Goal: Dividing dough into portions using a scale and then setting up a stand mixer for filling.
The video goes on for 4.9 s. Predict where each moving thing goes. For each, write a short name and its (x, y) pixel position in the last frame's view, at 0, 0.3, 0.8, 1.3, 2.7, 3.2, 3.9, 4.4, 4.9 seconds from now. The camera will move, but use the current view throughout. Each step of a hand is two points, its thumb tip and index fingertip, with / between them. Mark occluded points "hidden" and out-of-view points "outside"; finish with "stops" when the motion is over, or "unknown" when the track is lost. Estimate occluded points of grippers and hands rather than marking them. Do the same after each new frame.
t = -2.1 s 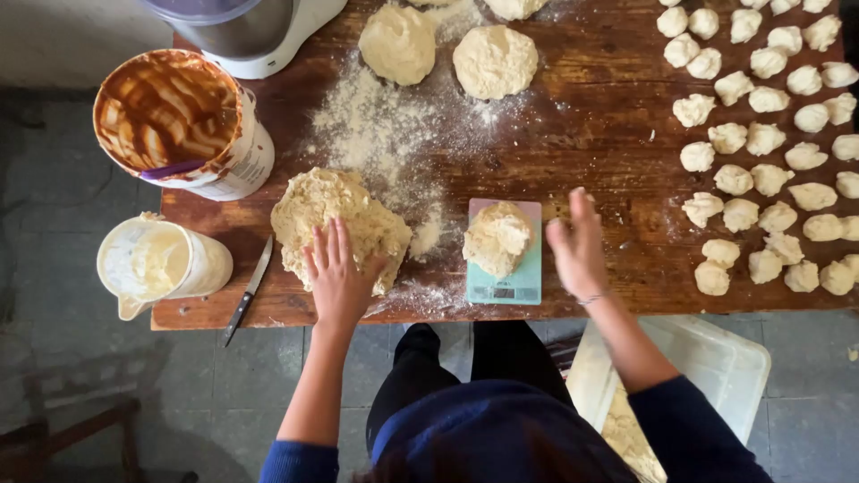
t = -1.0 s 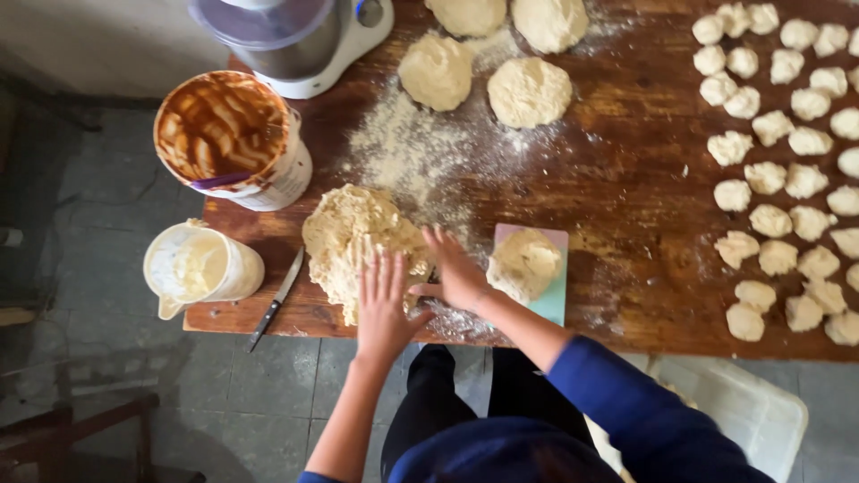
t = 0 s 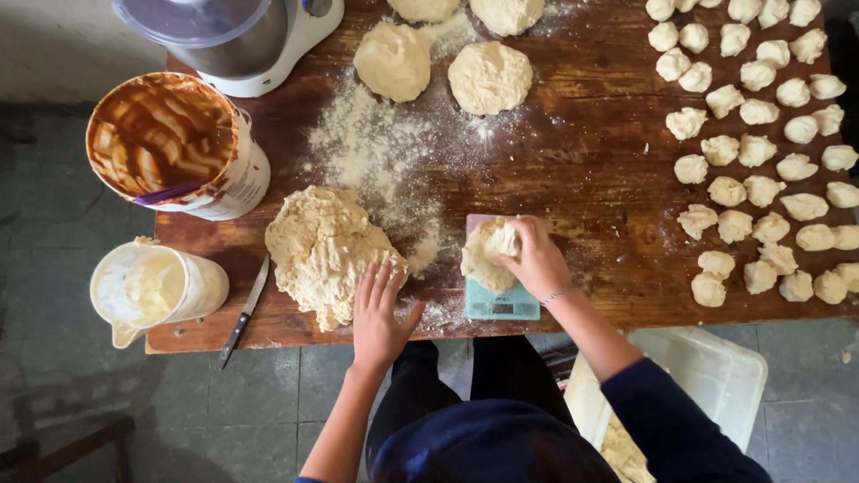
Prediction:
round dough portion: (489, 255) (489, 255) (489, 255) (489, 255) (503, 234) (466, 265) (544, 259) (541, 286) (469, 289)
left hand: (420, 304)/(398, 270) (397, 317)/(374, 292) (400, 318)/(387, 301) (401, 320)/(382, 290) (512, 353)/(500, 308) (431, 247)/(484, 223) (470, 236)/(481, 230) (520, 262)/(498, 220) (466, 273)/(471, 250)
right hand: (493, 258)/(506, 228) (543, 237)/(575, 195) (592, 237)/(599, 229) (410, 289)/(418, 237) (506, 224)/(509, 214) (544, 305)/(511, 272) (572, 268)/(570, 227) (547, 271)/(539, 241) (508, 270)/(486, 224)

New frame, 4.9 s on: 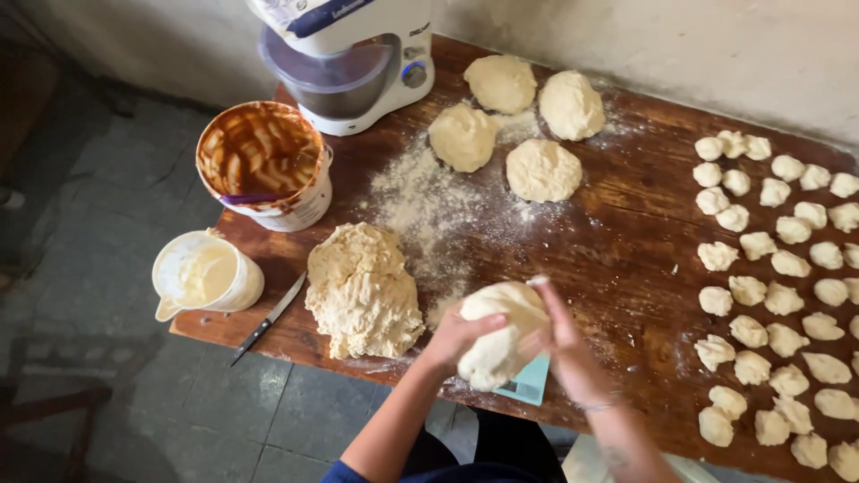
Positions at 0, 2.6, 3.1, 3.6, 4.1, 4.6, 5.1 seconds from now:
large rough dough mass: (362, 291) (362, 291) (362, 291) (362, 291) (376, 299) (388, 305) (399, 302)
round dough portion: (502, 333) (660, 113) (621, 155) stops
right hand: (544, 322)/(529, 280) (685, 85)/(697, 80) (648, 143)/(688, 146) (562, 163)/(576, 149) (319, 274)/(334, 202) (384, 314)/(369, 290) (373, 284)/(390, 216)

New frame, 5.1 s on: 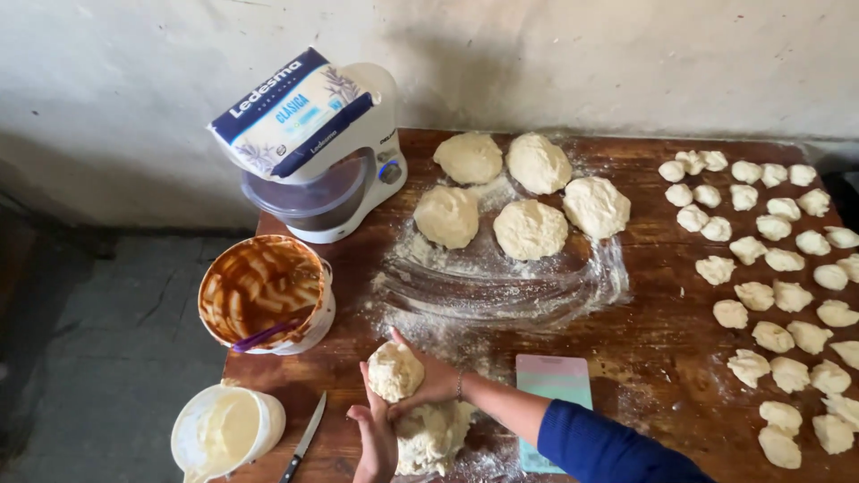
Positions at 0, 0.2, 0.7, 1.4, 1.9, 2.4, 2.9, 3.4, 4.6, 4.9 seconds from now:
large rough dough mass: (419, 409) (418, 398) (394, 382) (357, 403) stops
round dough portion: hidden hidden hidden (488, 387) (572, 420) (556, 412) stops
left hand: (348, 409)/(365, 368) (324, 423)/(353, 355) (443, 444)/(421, 368) (423, 373)/(477, 342) (567, 409)/(543, 388) (454, 426)/(408, 393) (461, 456)/(441, 438) (480, 482)/(472, 450) (460, 460)/(446, 426) (472, 470)/(461, 444)
right hand: (394, 412)/(395, 328) (404, 384)/(398, 355) (397, 356)/(365, 363) (551, 406)/(499, 357) (581, 431)/(598, 386) (658, 432)/(675, 428) (650, 429)/(645, 414) (478, 455)/(484, 416) (566, 428)/(575, 393) (651, 420)/(666, 414)

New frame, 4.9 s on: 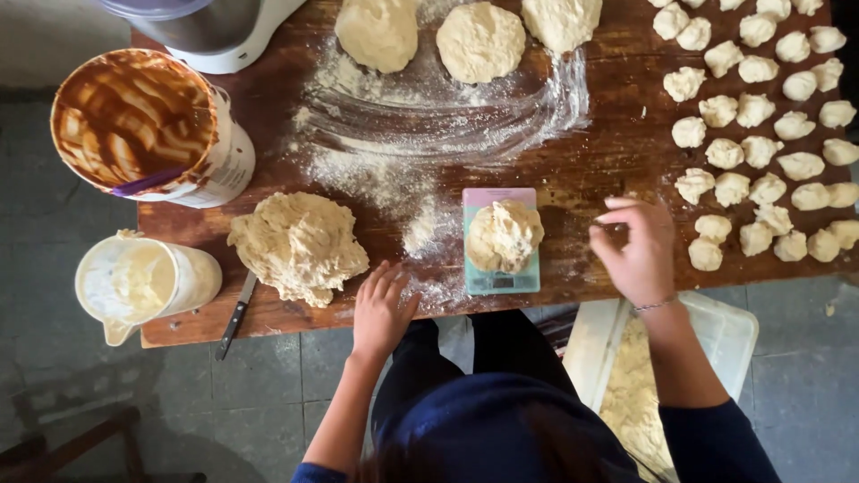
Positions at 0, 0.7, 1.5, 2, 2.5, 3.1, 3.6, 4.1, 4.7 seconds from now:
large rough dough mass: (298, 247) (298, 247) (272, 252) (277, 260) stops
round dough portion: (503, 235) (503, 235) (503, 235) (503, 235) (503, 235) (507, 226) hidden hidden (438, 227)
small torn dough piece: hidden hidden hidden (438, 268) (557, 194) hidden hidden hidden hidden
left hand: (415, 294)/(403, 273) (449, 305)/(440, 290) (355, 312)/(336, 293) (363, 270)/(349, 251) (436, 300)/(429, 281) (494, 300)/(489, 289) unknown
right hand: (589, 229)/(604, 221) (545, 246)/(548, 219) (315, 279)/(321, 236) (447, 266)/(433, 251) (549, 205)/(569, 172) (472, 273)/(479, 204) unknown

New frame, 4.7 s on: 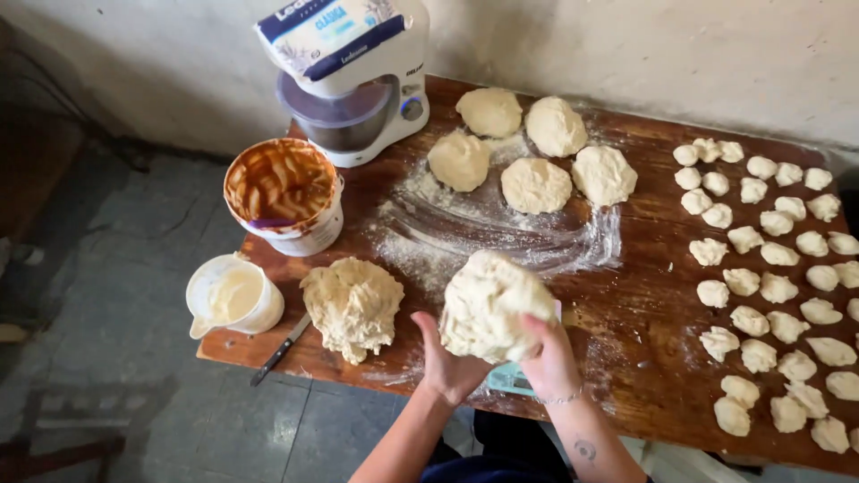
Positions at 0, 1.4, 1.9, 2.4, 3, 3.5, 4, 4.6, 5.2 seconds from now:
large rough dough mass: (352, 306) (352, 306) (339, 308) (368, 311) (373, 306) (434, 285) (412, 297) (462, 339) (518, 325)
round dough portion: (494, 307) (441, 226) (422, 216) stops
left hand: (414, 309)/(480, 291) (381, 294)/(320, 269) (329, 365)/(335, 355) (300, 340)/(291, 342) (312, 294)/(353, 283) (359, 271)/(355, 252) (374, 293)/(398, 265) (433, 375)/(460, 304) (527, 386)/(506, 297)
right hand: (521, 314)/(508, 287) (462, 218)/(464, 218) (323, 319)/(333, 250) (385, 342)/(383, 308) (354, 352)/(382, 278) (451, 256)/(434, 251) (488, 359)/(457, 264) (488, 376)/(474, 296) (525, 348)/(502, 285)

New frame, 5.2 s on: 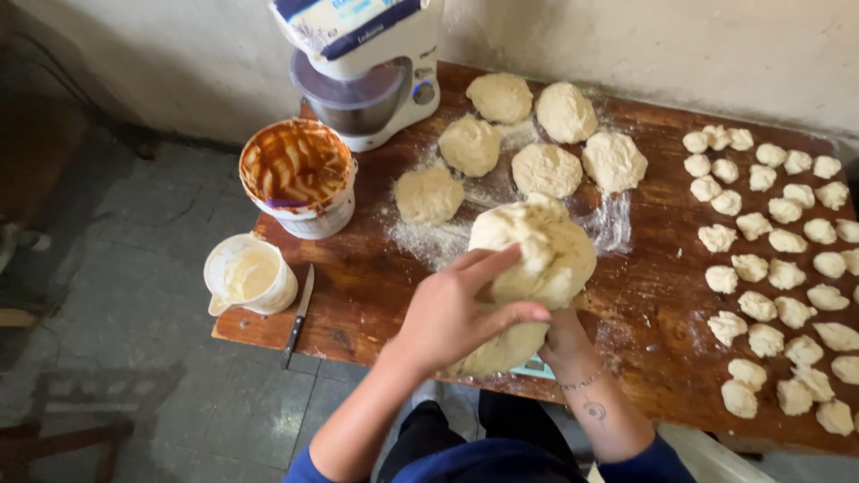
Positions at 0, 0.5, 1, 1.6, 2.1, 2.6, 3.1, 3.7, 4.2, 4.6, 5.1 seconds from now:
large rough dough mass: (526, 275) (504, 277) (519, 281) (439, 314) (454, 301) (427, 300) (395, 284) stops
lumpy dough portion: hidden hidden hidden hidden hidden (759, 255) (562, 292) (565, 295) (559, 301) stops
left hand: (535, 332)/(514, 252) (459, 343)/(480, 233) (481, 373)/(444, 218) (478, 291)/(486, 241) (499, 319)/(498, 273) (444, 298)/(430, 277) (511, 258)/(548, 267) (550, 319)/(543, 290) (473, 320)/(458, 300) (464, 343)/(455, 327) (433, 317)/(418, 294)
right hand: (533, 296)/(510, 243) (483, 350)/(510, 209) (467, 358)/(494, 236) (468, 367)/(457, 254) (491, 357)/(493, 265) (635, 287)/(648, 220) (584, 342)/(596, 270) (562, 304)/(567, 285) (651, 298)/(650, 290) (652, 312)/(647, 307) (486, 306)/(488, 289)

